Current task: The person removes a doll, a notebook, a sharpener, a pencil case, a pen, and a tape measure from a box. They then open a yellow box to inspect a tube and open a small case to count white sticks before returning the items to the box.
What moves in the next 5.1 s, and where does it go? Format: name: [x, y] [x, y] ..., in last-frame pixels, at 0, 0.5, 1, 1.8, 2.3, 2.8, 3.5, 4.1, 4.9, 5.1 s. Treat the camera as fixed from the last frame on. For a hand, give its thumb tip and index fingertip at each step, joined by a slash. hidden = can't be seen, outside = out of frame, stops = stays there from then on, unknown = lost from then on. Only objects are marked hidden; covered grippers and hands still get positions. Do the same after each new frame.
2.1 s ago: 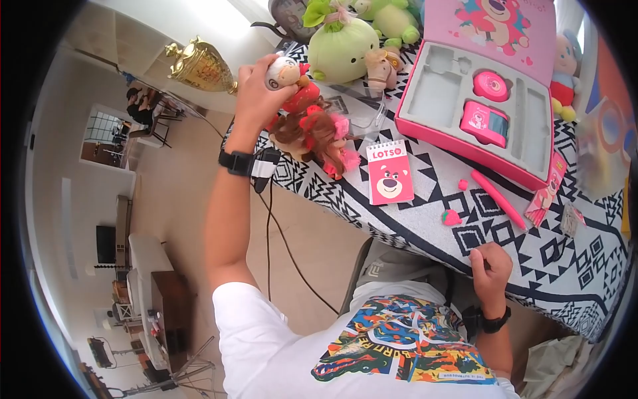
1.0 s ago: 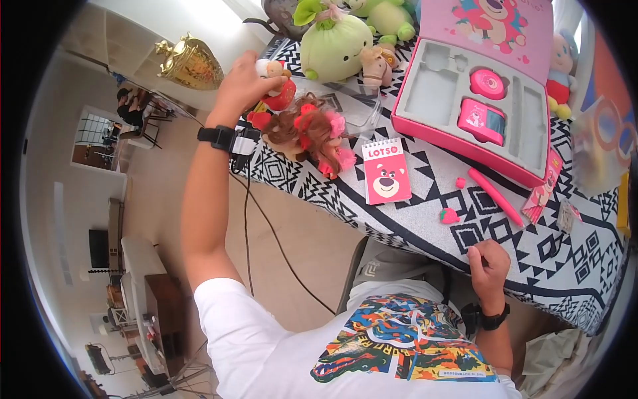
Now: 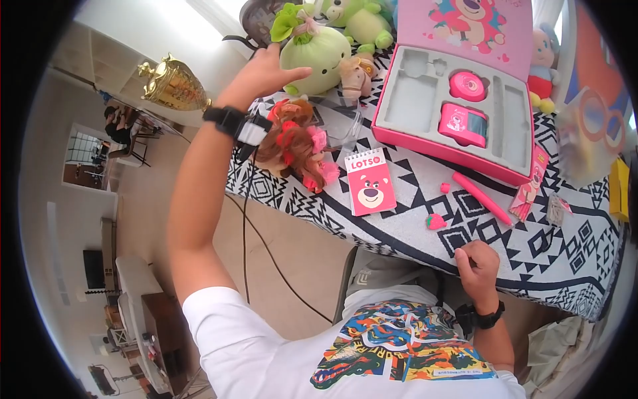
white horse plush with red outfit: [275, 104] [293, 110] [293, 110] hidden hidden [269, 111] [261, 105] [265, 106] [264, 107] [258, 107]
tan horse plush with red hat: [267, 160] [267, 160] [267, 160] [267, 160] [267, 160] [267, 160] [267, 160] [240, 171] [249, 90] [249, 105]
brown-haired doll in red dress: [287, 143] [287, 143] [287, 143] [287, 143] [278, 142] [269, 142] [275, 145] [281, 147] stops
brown-haired doll in pink dress: [313, 157] [313, 157] [313, 157] [313, 157] [303, 169] [291, 184] [274, 193] [255, 175] stops
left hand: [308, 73]/[274, 44] [318, 50]/[289, 33] [320, 60]/[288, 33] [289, 111]/[303, 100] [292, 106]/[302, 106] [274, 101]/[268, 101] [250, 99]/[257, 85] [254, 107]/[258, 88] [255, 110]/[254, 88] [255, 110]/[252, 89]
right hand: [458, 251]/[462, 258] [460, 254]/[463, 260] [459, 254]/[463, 259] [365, 236]/[366, 219] [265, 158]/[260, 151] [283, 156]/[279, 146] [256, 155]/[249, 135] [247, 173]/[237, 164] [249, 64]/[243, 36] [250, 82]/[243, 61]

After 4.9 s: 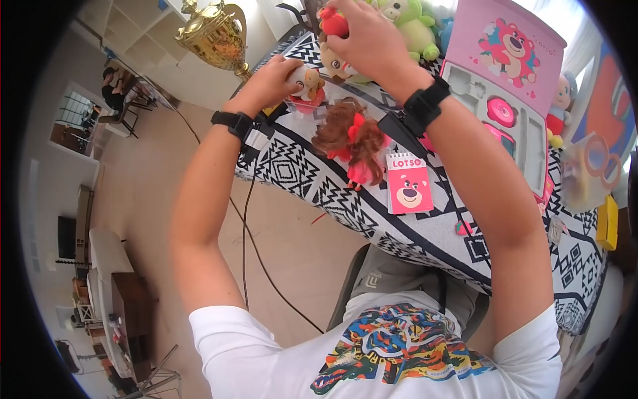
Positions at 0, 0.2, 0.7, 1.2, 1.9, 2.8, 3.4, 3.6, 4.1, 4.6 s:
white horse plush with red outfit: [306, 86] [300, 84] [299, 79] stops
tan horse plush with red hat: [337, 56] [321, 73] [325, 89] [351, 84] stops
brown-haired doll in red dress: [342, 130] [342, 130] [342, 130] [342, 130] [349, 138] [373, 85] [349, 96] [346, 93] [349, 94] [360, 97]
brown-haired doll in pink dress: [369, 150] [369, 150] [369, 150] [369, 150] [379, 176] [540, 147] [403, 94] [394, 95] [384, 104] [399, 108]
left hand: [298, 86]/[301, 64] [298, 86]/[299, 64] [298, 85]/[296, 60] [327, 113]/[321, 83] [344, 156]/[353, 120] [375, 95]/[361, 70] [357, 104]/[346, 83] [357, 105]/[346, 83] [360, 106]/[345, 80] [382, 138]/[379, 128]
right hand: [333, 32]/[336, 2] [318, 52]/[316, 28] [318, 79]/[321, 56] [367, 102]/[373, 72] [371, 163]/[361, 144] [511, 122]/[517, 103] [397, 84]/[391, 74] [400, 92]/[395, 82] [380, 113]/[371, 96] [392, 103]/[384, 97]

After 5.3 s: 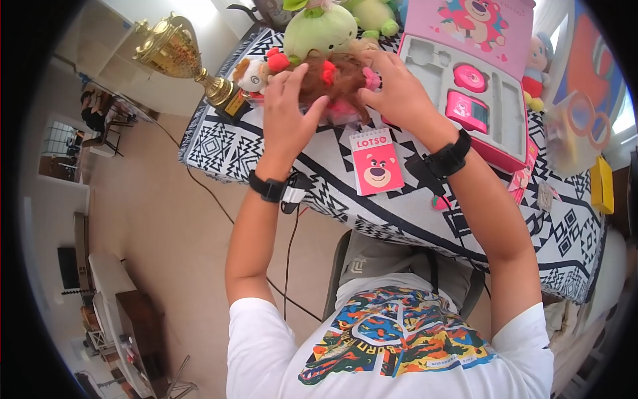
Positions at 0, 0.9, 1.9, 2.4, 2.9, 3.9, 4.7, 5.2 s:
brown-haired doll in red dress: [318, 78] [304, 75] [317, 63] stops
brown-haired doll in pink dress: [350, 88] [331, 84] [345, 94] [343, 96] [334, 90] stops
small beige horse plush: [365, 48] hidden [359, 53] [372, 57] [370, 52] [377, 54] stops
pink Lotso notebook: [377, 162] [377, 162] [377, 162] [377, 162] [377, 162] [377, 162] [362, 164] [391, 176]
left hand: [321, 98]/[306, 70] [265, 78]/[243, 65] [339, 87]/[340, 70] [332, 84]/[342, 72] [307, 78]/[302, 55] [347, 187]/[348, 168] [361, 157]/[347, 134] [389, 176]/[379, 144]
right hand: [368, 89]/[363, 60] [337, 76]/[330, 68] [358, 66]/[352, 44] [373, 60]/[367, 44] [366, 45]/[356, 38] [488, 165]/[486, 145] [537, 244]/[540, 236] [528, 229]/[530, 219]

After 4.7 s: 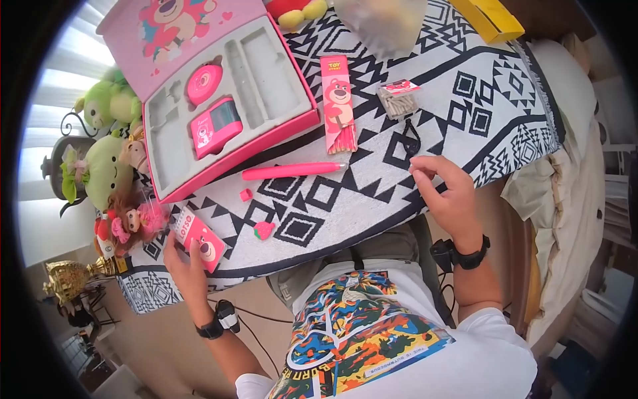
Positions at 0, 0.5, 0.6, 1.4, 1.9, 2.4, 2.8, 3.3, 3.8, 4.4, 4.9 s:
pink Lotso notebook: [199, 241] [217, 238] [219, 237] [207, 230] stops
thick pink electric eraser pen: [293, 171] [293, 171] [293, 171] [293, 171] [293, 171] [290, 173] [297, 178] [358, 179] [364, 180] [328, 205] [317, 229]
small pink pen cap: [246, 195] [246, 195] [246, 195] [246, 195] [246, 195] [249, 195] [262, 220] [292, 237] [293, 235] [253, 245] [261, 246]
left hand: [191, 241]/[172, 232] [214, 241]/[188, 224] [217, 238]/[190, 221] [228, 241]/[207, 220] [237, 206]/[230, 194] [249, 203]/[243, 190] [262, 229]/[249, 215] [293, 247]/[279, 229] [286, 243]/[282, 220] [251, 254]/[239, 233] [253, 253]/[252, 233]
right hand: [417, 175]/[414, 161] [386, 171]/[378, 159] [366, 180]/[357, 168] [319, 216]/[308, 205] [319, 192]/[305, 170] [302, 190]/[288, 170] [304, 189]/[293, 174] [356, 178]/[345, 155] [361, 181]/[348, 163] [327, 213]/[316, 206] [325, 237]/[312, 220]

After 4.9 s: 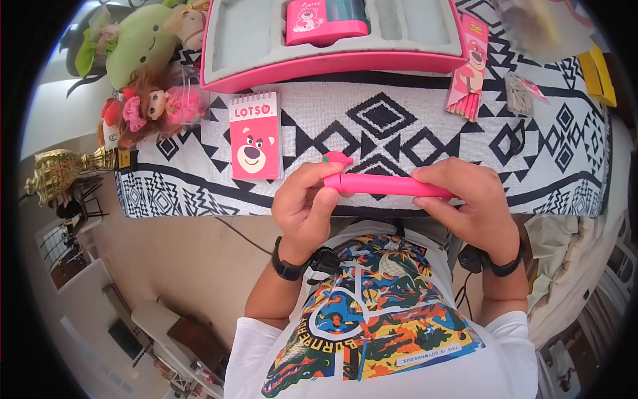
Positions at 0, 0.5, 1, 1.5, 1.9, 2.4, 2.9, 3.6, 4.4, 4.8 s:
thick pink electric eraser pen: [404, 187] [400, 191] [412, 194] [400, 192] [400, 187] [396, 196] [429, 191] [435, 196] [453, 162] outside
small pink pen cap: [332, 183] [325, 183] [332, 184] [327, 183] [309, 187] [297, 197] [339, 211] [363, 225] [395, 213] [448, 94]
left hand: [331, 191]/[335, 165] [321, 188]/[334, 172] [331, 193]/[342, 167] [330, 192]/[336, 166] [314, 191]/[319, 171] [297, 203]/[310, 179] [358, 225]/[347, 203] [377, 236]/[377, 210] [399, 223]/[394, 211] [436, 108]/[413, 78]
right hand: [421, 202]/[417, 178] [435, 201]/[418, 192] [428, 212]/[420, 186] [428, 209]/[422, 195] [442, 216]/[435, 174] [459, 207]/[447, 174] [498, 200]/[485, 143] [484, 203]/[468, 140] [435, 202]/[434, 157] outside

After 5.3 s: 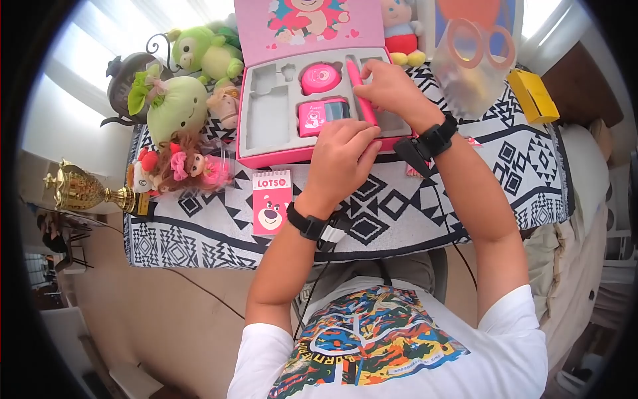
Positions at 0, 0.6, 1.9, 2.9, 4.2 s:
left hand: [375, 143]/[376, 131] [369, 141]/[369, 133] [374, 144]/[373, 130] [313, 230]/[310, 218] [342, 223]/[345, 202]
right hand: [356, 88]/[365, 81] [354, 86]/[358, 76] [364, 100]/[355, 82] [512, 170]/[492, 169] [511, 169]/[488, 168]

